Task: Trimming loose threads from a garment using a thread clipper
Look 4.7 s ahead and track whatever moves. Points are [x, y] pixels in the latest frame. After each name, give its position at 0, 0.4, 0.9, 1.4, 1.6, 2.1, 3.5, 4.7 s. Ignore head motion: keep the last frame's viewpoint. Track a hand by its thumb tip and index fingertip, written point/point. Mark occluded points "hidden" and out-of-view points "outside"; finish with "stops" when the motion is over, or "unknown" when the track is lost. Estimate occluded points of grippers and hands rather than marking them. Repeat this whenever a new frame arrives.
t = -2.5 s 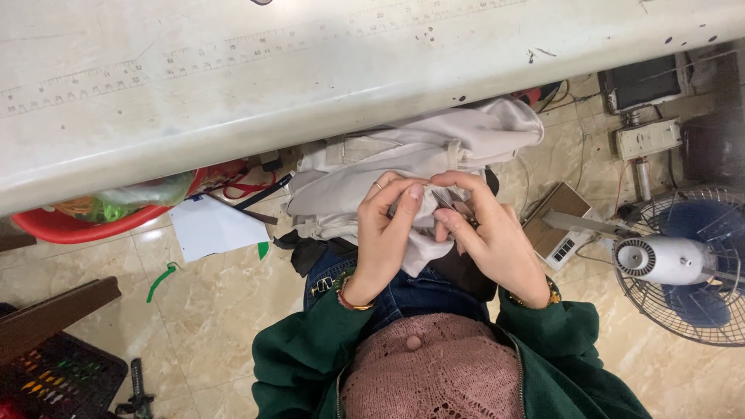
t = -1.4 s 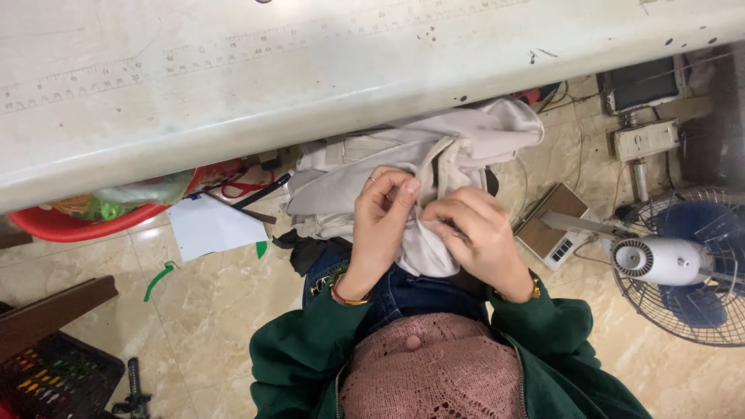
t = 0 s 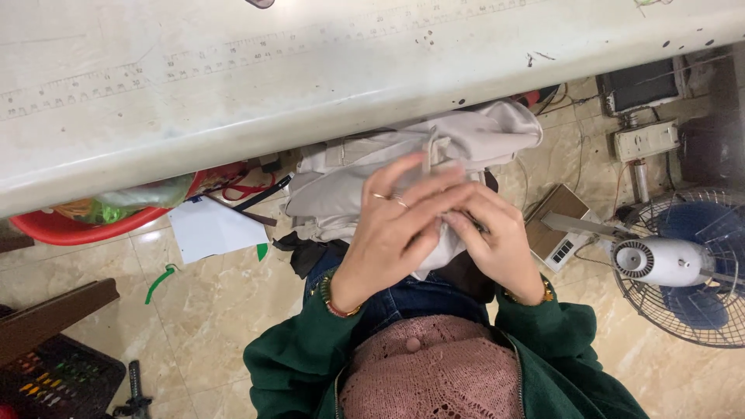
metal thread clipper: [475, 223] [494, 227] [494, 212] [494, 197] [493, 191] [449, 210] [479, 213] [487, 198]
left hand: [439, 216]/[469, 188] [424, 216]/[418, 213] [404, 207]/[403, 206] [434, 210]/[440, 202] [422, 193]/[428, 194] [413, 212]/[419, 213] [415, 217]/[418, 217] [418, 227]/[430, 219]
right hand: [443, 213]/[438, 206] [458, 222]/[468, 199] [416, 226]/[440, 200] [492, 176]/[495, 163] [485, 199]/[485, 169] [445, 216]/[427, 186] [450, 218]/[443, 193] [456, 189]/[453, 190]

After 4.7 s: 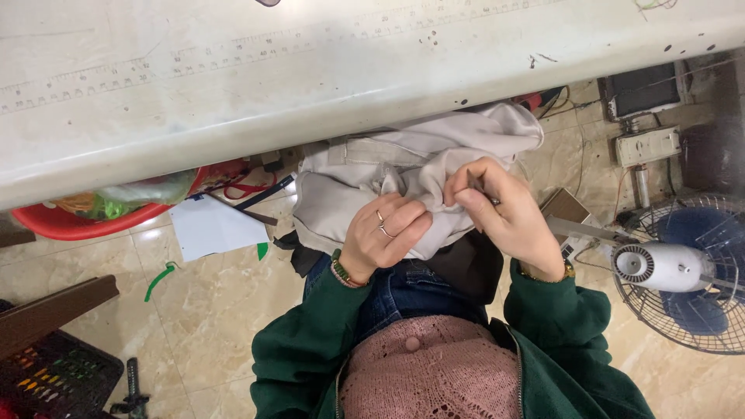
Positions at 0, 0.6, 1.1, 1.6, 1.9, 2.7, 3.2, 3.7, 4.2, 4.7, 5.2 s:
metal thread clipper: [489, 198] [483, 200] [479, 202] [459, 250] [446, 287] [467, 202] [473, 202] [477, 199] [475, 202] [468, 195] [468, 196]
left hand: [420, 225]/[432, 217] [418, 219]/[429, 216] [426, 208]/[443, 207] [430, 208]/[436, 214] [427, 204]/[429, 211] [424, 206]/[428, 219] [424, 206]/[430, 218] [428, 205]/[430, 216] [427, 206]/[429, 218] [420, 209]/[424, 209] [429, 192]/[428, 198]
right hand: [458, 188]/[455, 190] [442, 200]/[445, 199] [460, 191]/[452, 200] [473, 196]/[456, 194] [446, 293]/[434, 316] [456, 212]/[475, 198] [461, 207]/[482, 201] [464, 206]/[484, 197] [462, 207]/[481, 198] [430, 209]/[432, 183] [440, 194]/[436, 186]

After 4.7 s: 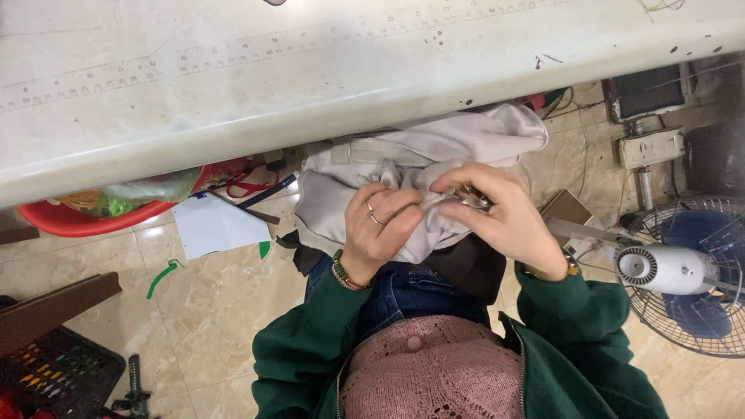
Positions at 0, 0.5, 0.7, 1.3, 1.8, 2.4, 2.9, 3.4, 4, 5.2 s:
metal thread clipper: [468, 197] [469, 198] [472, 191] [468, 192] [496, 194] [455, 203] [474, 196] [478, 185] [478, 182] [463, 193]
left hand: [420, 210]/[424, 210] [429, 193]/[428, 199] [436, 196]/[433, 202] [421, 188]/[412, 180] [413, 181]/[395, 171] [414, 184]/[398, 178] [422, 189]/[409, 184] [424, 184]/[423, 175] [436, 195]/[438, 195] [423, 185]/[431, 188]
right hand: [430, 210]/[432, 185] [440, 196]/[436, 187] [442, 190]/[438, 184] [434, 191]/[440, 181] [491, 196]/[462, 183] [439, 207]/[434, 172] [428, 191]/[437, 181] [455, 180]/[453, 190] [463, 178]/[452, 191] [451, 204]/[462, 193]

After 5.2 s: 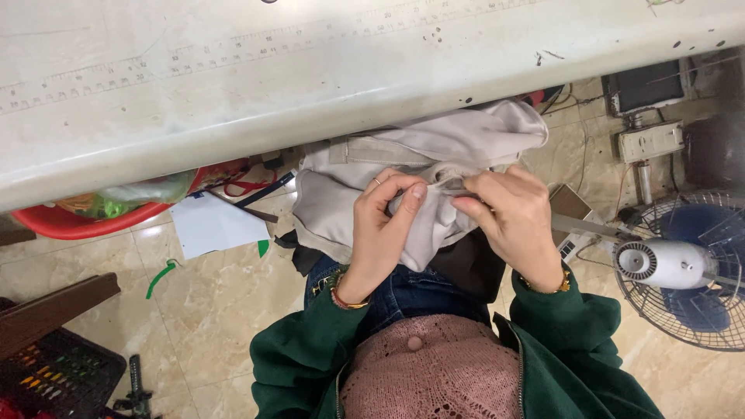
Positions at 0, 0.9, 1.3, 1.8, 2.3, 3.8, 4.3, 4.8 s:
metal thread clipper: [462, 191] [463, 217] [455, 236] [468, 204] [484, 195] [487, 199] [487, 206] [509, 199]
left hand: [421, 184]/[430, 187] [432, 197]/[435, 188] [420, 181]/[424, 183] [416, 183]/[423, 184] [430, 201]/[432, 209] [417, 207]/[426, 212] stops
right hand: [450, 202]/[461, 191] [435, 193]/[439, 195] [429, 203]/[428, 205] [438, 192]/[445, 180] [460, 194]/[485, 159] [473, 201]/[464, 178] [449, 197]/[456, 192] [494, 184]/[496, 192]

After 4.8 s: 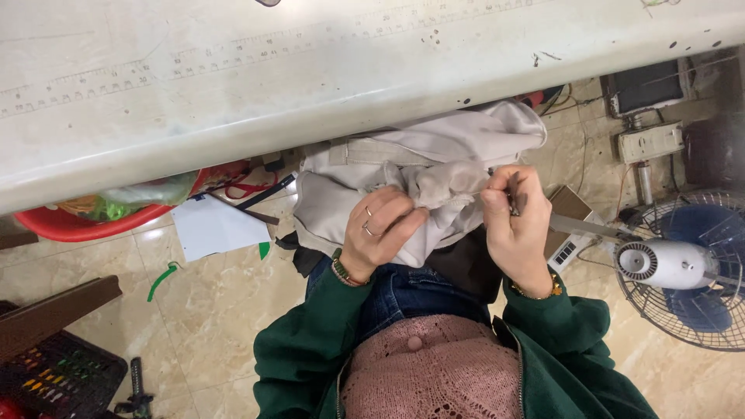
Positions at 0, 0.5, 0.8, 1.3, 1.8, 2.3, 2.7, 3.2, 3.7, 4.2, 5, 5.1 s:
metal thread clipper: [508, 198] [489, 201] [487, 206] [473, 205] [497, 202] [453, 208] [445, 202] [447, 204] [464, 200] [487, 194] [446, 194] [444, 191]
left hand: [418, 206]/[427, 210] [424, 206]/[432, 206] [426, 210]/[433, 211] [429, 207]/[432, 211] [421, 180]/[420, 173] [407, 172]/[413, 175] [411, 176]/[415, 177] [407, 176]/[415, 177] [429, 196]/[427, 177] [426, 190]/[425, 183] [415, 187]/[418, 183] [416, 187]/[418, 183]
right hand: [492, 183]/[495, 191] [496, 218]/[472, 178] [465, 218]/[479, 188] [458, 214]/[463, 191] [513, 195]/[482, 182] [440, 205]/[424, 177] [439, 210]/[430, 180] [437, 210]/[432, 181] [441, 198]/[433, 189] [459, 180]/[454, 187] [428, 203]/[444, 187] [432, 198]/[444, 191]

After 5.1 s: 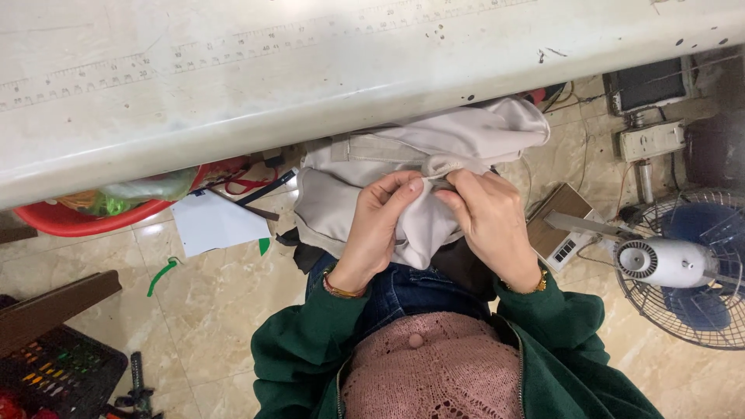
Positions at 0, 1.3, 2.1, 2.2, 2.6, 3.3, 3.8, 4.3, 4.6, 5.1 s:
metal thread clipper: [448, 187] [475, 204] [481, 205] [486, 207] [483, 228] [479, 210] [472, 206] [457, 206] stops
left hand: [419, 183]/[422, 179] [434, 189]/[439, 187] [451, 199]/[444, 187] [448, 199]/[440, 191] [446, 215]/[442, 207] [432, 189]/[432, 191] [429, 189]/[427, 186] [431, 189]/[427, 188] stops
right hand: [436, 194]/[448, 187] [437, 200]/[444, 205] [451, 191]/[450, 184] [456, 186]/[457, 183] [461, 189]/[467, 197] [445, 188]/[451, 186] [465, 212]/[452, 182] [444, 213]/[444, 185] stops

